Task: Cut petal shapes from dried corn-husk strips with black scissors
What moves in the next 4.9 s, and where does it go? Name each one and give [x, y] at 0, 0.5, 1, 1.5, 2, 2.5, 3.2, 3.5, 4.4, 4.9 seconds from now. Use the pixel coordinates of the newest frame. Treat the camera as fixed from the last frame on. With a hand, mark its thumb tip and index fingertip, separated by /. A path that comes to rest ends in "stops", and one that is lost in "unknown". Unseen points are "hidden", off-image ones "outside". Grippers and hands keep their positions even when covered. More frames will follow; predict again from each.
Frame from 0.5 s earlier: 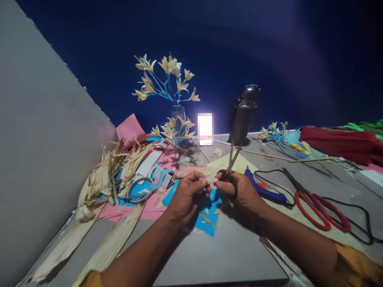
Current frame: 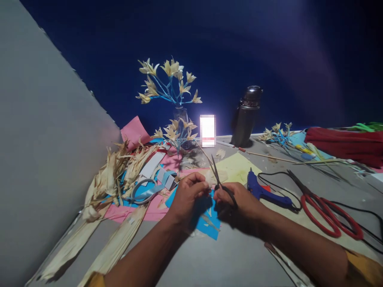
black scissors: [218, 183] [216, 189] [215, 189] [215, 189] [232, 175] [232, 175] [215, 190] stops
small corn-husk petal piece: [210, 186] [206, 178] [206, 178] [206, 178] [217, 191] [214, 183] [205, 175] [205, 175] stops
left hand: [210, 185]/[205, 186] [209, 183]/[203, 184] [209, 182]/[204, 183] [209, 183]/[203, 183] [215, 195]/[210, 196] [217, 187]/[214, 188] [209, 181]/[204, 183] [208, 181]/[205, 180] stops
right hand: [214, 194]/[219, 201] [211, 203]/[222, 210] [210, 203]/[220, 209] [211, 206]/[225, 212] [219, 193]/[220, 186] [216, 194]/[222, 185] [212, 202]/[221, 209] [212, 202]/[222, 211] [208, 205]/[219, 216] [208, 206]/[221, 216]

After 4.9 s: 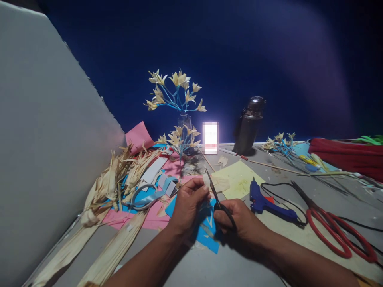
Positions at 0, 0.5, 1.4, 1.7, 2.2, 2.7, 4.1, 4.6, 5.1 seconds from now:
black scissors: [218, 201] [217, 202] [228, 189] [234, 188] [219, 201] [217, 208] [216, 207] [217, 210] [217, 205]
small corn-husk petal piece: [206, 180] [204, 181] [209, 203] [217, 207] [201, 188] [199, 189] [199, 188] [198, 189] [199, 186]
left hand: [210, 187]/[208, 185] [204, 185]/[203, 187] [205, 206]/[201, 207] [215, 208]/[210, 209] [198, 185]/[195, 185] [197, 187]/[193, 186] [197, 184]/[193, 185] [196, 186]/[194, 185] [197, 183]/[191, 183]
right hand: [210, 215]/[223, 227] [211, 216]/[224, 230] [222, 216]/[224, 213] [220, 208]/[223, 202] [217, 212]/[224, 223] [214, 229]/[231, 228] [214, 228]/[229, 234] [213, 231]/[232, 240] [214, 223]/[228, 234]

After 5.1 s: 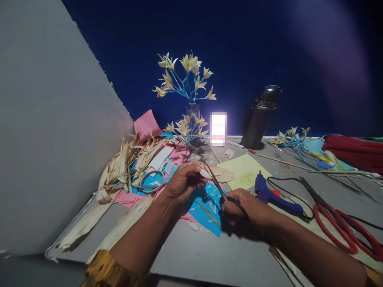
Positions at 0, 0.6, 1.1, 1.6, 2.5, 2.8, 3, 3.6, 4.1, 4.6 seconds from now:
black scissors: [222, 193] [243, 171] [243, 173] [225, 183] [222, 189] [222, 190] [222, 190] [222, 189] [243, 171] [247, 171]
small corn-husk petal piece: [205, 174] [225, 179] [227, 186] [218, 179] [214, 172] [213, 172] [213, 172] [212, 173] [226, 186] [228, 196]
left hand: [203, 171]/[198, 171] [222, 182]/[216, 182] [231, 191]/[222, 192] [219, 177]/[213, 179] [218, 178]/[211, 179] [217, 178]/[211, 180] [217, 178]/[211, 180] [217, 179]/[212, 180] [227, 189]/[221, 190] [227, 198]/[222, 197]
right hand: [218, 209]/[231, 220] [227, 184]/[228, 179] [227, 188]/[230, 182] [220, 195]/[225, 204] [217, 203]/[229, 211] [216, 206]/[229, 216] [217, 203]/[229, 214] [216, 204]/[228, 214] [228, 187]/[228, 183] [237, 193]/[235, 189]

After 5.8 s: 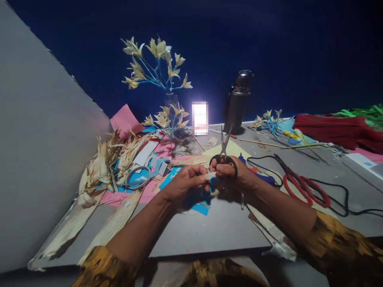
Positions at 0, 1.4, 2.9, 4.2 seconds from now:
black scissors: [223, 152] [224, 154] [253, 131] [219, 164]
left hand: [210, 178]/[206, 181] [203, 169]/[204, 173] unknown
right hand: [214, 171]/[213, 169] [212, 173]/[215, 169] [237, 136]/[238, 140] [209, 170]/[216, 170]

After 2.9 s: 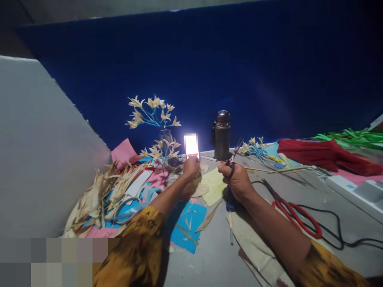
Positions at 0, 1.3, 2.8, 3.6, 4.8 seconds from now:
black scissors: [232, 161] [206, 193] [223, 168] [214, 177] [213, 183]
tapered corn-husk offcut: [208, 218] [208, 218] [208, 218] [202, 280] hidden
right hand: [218, 166]/[221, 169] [197, 200]/[205, 199] [212, 173]/[216, 178] [202, 184]/[211, 187] [208, 188]/[210, 186]

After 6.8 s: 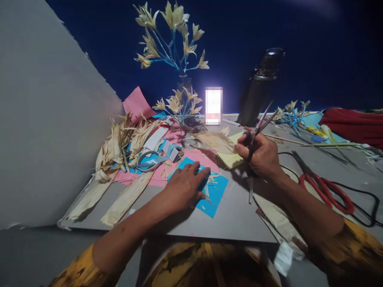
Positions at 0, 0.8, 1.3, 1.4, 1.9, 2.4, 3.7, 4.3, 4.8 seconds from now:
black scissors: [254, 136] [251, 136] [253, 135] [254, 134] [235, 145] [229, 152] [237, 147] [240, 146] [252, 134]
wide dried corn-husk strip: [215, 143] [215, 143] [216, 141] [216, 142] [204, 147] [214, 161] [220, 169] [221, 165] [222, 147]
left hand: [201, 196]/[209, 173] [201, 206]/[206, 206] [195, 182]/[207, 169] [203, 172]/[209, 166] [212, 150]/[210, 152] [214, 163]/[215, 163] [228, 166]/[222, 166] [221, 168]/[214, 173] [208, 158]/[207, 164]
right hand: [237, 146]/[239, 144] [236, 147]/[239, 144] [237, 146]/[239, 143] [237, 145]/[240, 142] [221, 159]/[224, 154] [222, 163]/[222, 159] [222, 157]/[226, 155] [229, 150]/[231, 151] [235, 139]/[235, 141]

